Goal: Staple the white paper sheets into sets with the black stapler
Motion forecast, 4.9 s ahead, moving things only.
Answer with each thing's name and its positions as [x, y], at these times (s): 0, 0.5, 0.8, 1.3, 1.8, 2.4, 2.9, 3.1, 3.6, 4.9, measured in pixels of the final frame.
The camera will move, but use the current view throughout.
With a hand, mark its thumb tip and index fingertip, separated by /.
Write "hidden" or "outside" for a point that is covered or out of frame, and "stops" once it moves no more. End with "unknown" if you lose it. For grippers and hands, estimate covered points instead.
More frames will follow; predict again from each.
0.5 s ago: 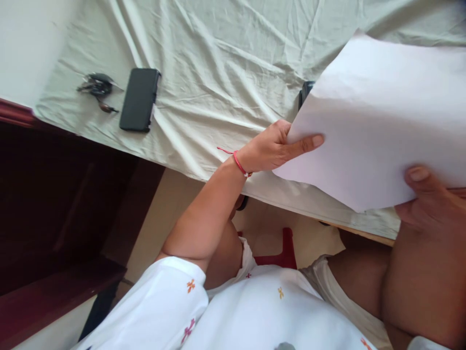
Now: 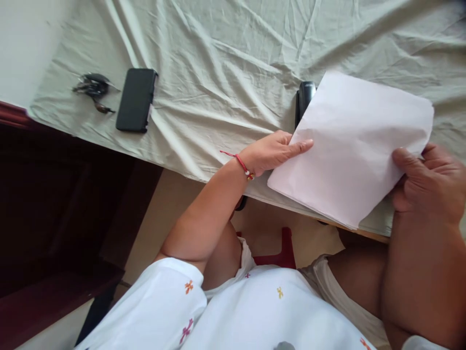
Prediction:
stack of white paper sheets: [353, 146] [357, 135] [357, 145] [359, 147] [338, 132] [338, 129] [337, 129] [337, 128] [336, 129] [337, 139]
left hand: [319, 144]/[297, 153] [315, 137]/[301, 149] [292, 147]/[289, 148] unknown
right hand: [390, 153]/[404, 141] [394, 153]/[409, 138] [392, 148]/[407, 140] [391, 146]/[401, 142] [339, 182]/[358, 171] [311, 192]/[314, 188] [311, 191]/[313, 189] [311, 191]/[310, 190] [310, 193]/[310, 193] [342, 175]/[346, 165]

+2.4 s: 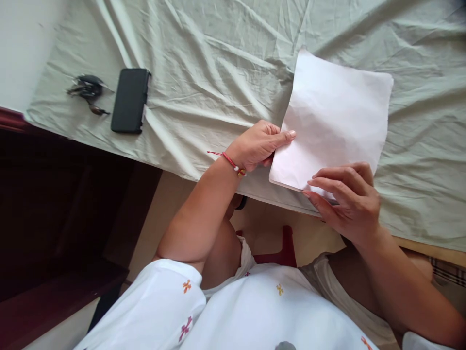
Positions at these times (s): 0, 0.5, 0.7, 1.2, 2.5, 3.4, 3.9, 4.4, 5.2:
stack of white paper sheets: [333, 124] [333, 125] [333, 124] [331, 125] [333, 135] [338, 157] [346, 164] [341, 183] [354, 191]
left hand: [313, 121]/[282, 152] [316, 121]/[282, 151] [312, 121]/[283, 151] [313, 117]/[283, 149] [301, 132]/[280, 149] [298, 137]/[286, 153] [306, 134]/[288, 152] [296, 143]/[287, 149] [299, 143]/[293, 149]
right hand: [308, 190]/[310, 187] [308, 189]/[309, 187] [308, 190]/[306, 189] [307, 192]/[307, 192] [339, 172]/[343, 162] [420, 146]/[383, 161] [386, 158]/[385, 150] [383, 162]/[380, 156] [398, 169]/[396, 173]

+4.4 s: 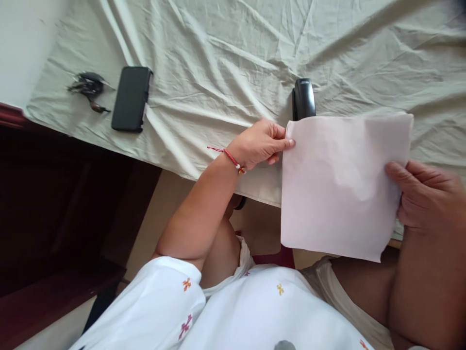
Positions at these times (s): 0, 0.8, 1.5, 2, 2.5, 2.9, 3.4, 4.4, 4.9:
stack of white paper sheets: [341, 185] [353, 194] [350, 190] [350, 192] [352, 191] [354, 186] [338, 190] [343, 182] [347, 186]
left hand: [297, 144]/[288, 151] [300, 145]/[294, 150] [290, 132]/[293, 135] [302, 122]/[317, 122] [297, 122]/[314, 115] [297, 102]/[298, 126] unknown
right hand: [383, 165]/[380, 159] [398, 172]/[395, 176] [391, 170]/[388, 174] [395, 171]/[396, 178] [396, 169]/[391, 167] [402, 160]/[400, 153] [383, 164]/[379, 163] [391, 158]/[389, 155] unknown

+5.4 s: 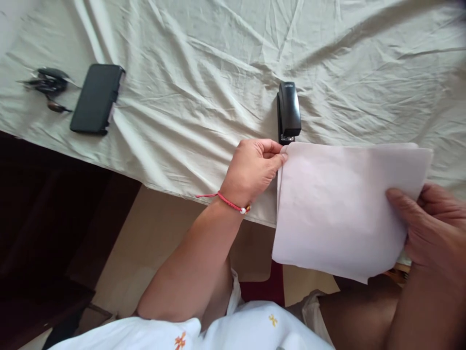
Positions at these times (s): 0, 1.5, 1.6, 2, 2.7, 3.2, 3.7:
stack of white paper sheets: [342, 209] [322, 207] [322, 209] [326, 208] stops
left hand: [301, 155]/[291, 160] [260, 155]/[264, 159] [260, 155]/[264, 159] [261, 154]/[266, 160] [265, 153]/[271, 161] [270, 151]/[276, 163] [269, 152]/[272, 166]

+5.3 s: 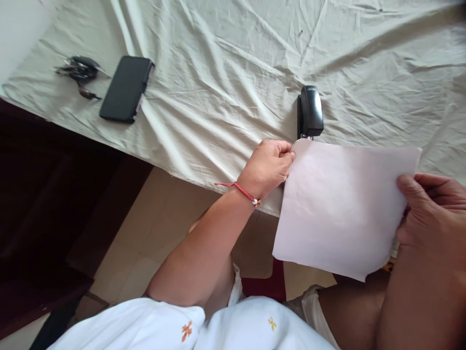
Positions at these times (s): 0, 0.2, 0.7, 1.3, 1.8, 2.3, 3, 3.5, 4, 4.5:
stack of white paper sheets: [342, 208] [342, 208] [343, 209] [335, 212] [324, 216] [340, 182] [339, 173] [349, 198] [357, 208] [357, 208]
left hand: [294, 155]/[295, 165] [292, 158]/[295, 165] [295, 157]/[292, 164] [316, 171]/[316, 183] [325, 173]/[322, 186] [335, 164]/[325, 176] [331, 153]/[320, 148] [294, 140]/[292, 151] [300, 150]/[292, 164] [292, 145]/[298, 153]
right hand: [398, 178]/[411, 173] [397, 178]/[412, 173] [402, 176]/[418, 170] [362, 174]/[362, 151] [345, 169]/[335, 170] unknown

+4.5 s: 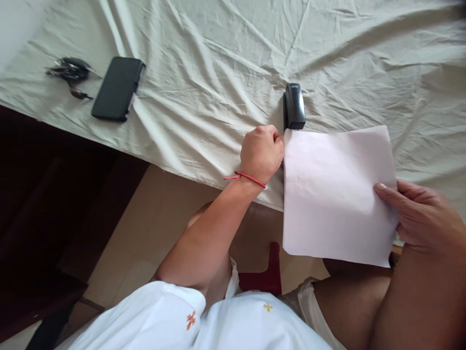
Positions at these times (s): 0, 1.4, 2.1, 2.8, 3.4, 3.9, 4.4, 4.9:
stack of white paper sheets: [339, 194] [351, 166] [329, 175] [335, 174] [327, 164] [330, 164] [328, 165] [327, 172]
left hand: [278, 138]/[284, 146] [295, 101]/[295, 128] [287, 127]/[283, 135] [277, 129]/[285, 128] [269, 116]/[275, 127] [280, 119]/[285, 124] [278, 125]/[282, 131] [279, 137]/[285, 138]
right hand: [369, 189]/[368, 182] [391, 166]/[394, 158] [367, 156]/[381, 144] [379, 155]/[383, 147] [372, 145]/[377, 134] [373, 145]/[382, 134] [373, 146]/[379, 141] [373, 148]/[378, 139]

